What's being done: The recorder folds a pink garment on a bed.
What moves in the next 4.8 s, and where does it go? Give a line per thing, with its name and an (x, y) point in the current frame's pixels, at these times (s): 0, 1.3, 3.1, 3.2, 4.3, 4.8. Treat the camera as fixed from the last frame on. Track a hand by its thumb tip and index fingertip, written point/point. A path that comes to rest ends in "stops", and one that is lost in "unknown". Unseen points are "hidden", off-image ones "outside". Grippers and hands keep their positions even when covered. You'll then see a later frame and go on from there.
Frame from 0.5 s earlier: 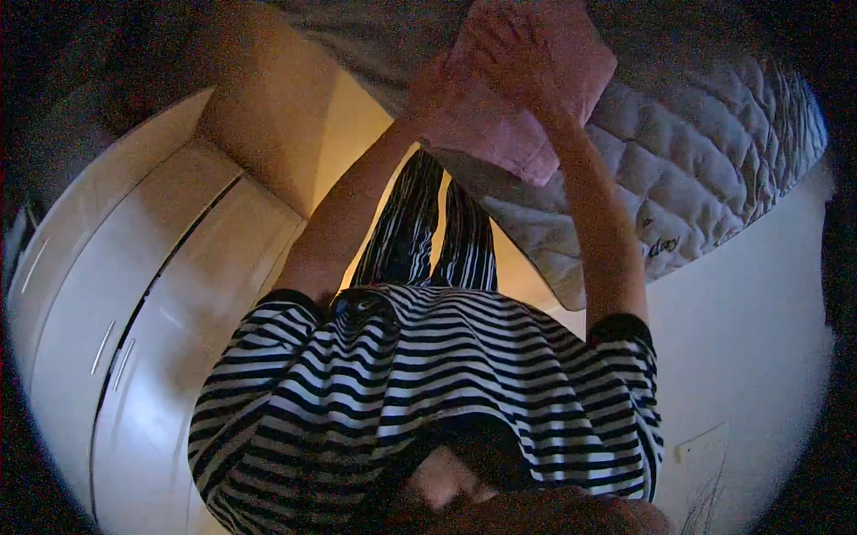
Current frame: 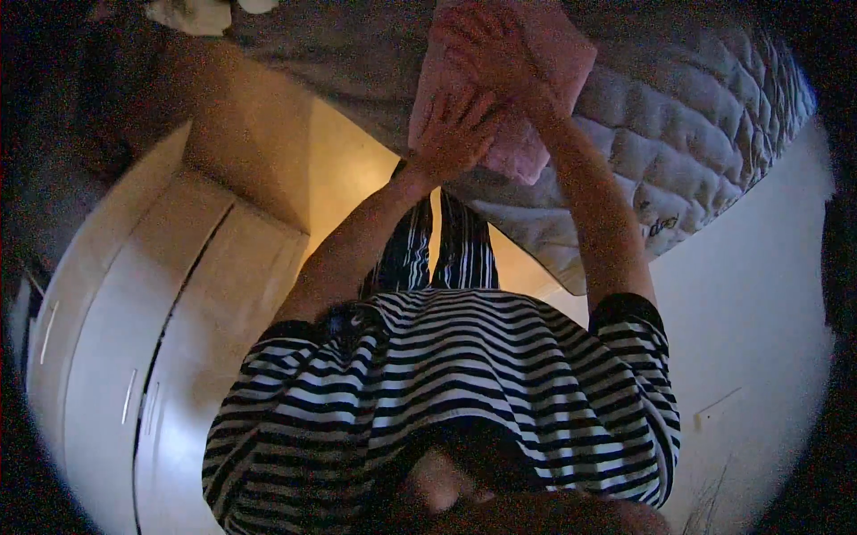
pink folded garment: (498, 83) (559, 78) (518, 188) (516, 197) (422, 415) (158, 310)
left hand: (491, 140)/(502, 114) (622, 87)/(640, 75) (500, 174)/(456, 134) (501, 175)/(458, 134) (391, 431)/(412, 386) (152, 321)/(161, 298)
right hand: (465, 36)/(462, 10) (580, 185)/(579, 173) (547, 270)/(555, 261) (549, 277)/(557, 267) (559, 303)/(552, 290) (338, 245)/(339, 213)

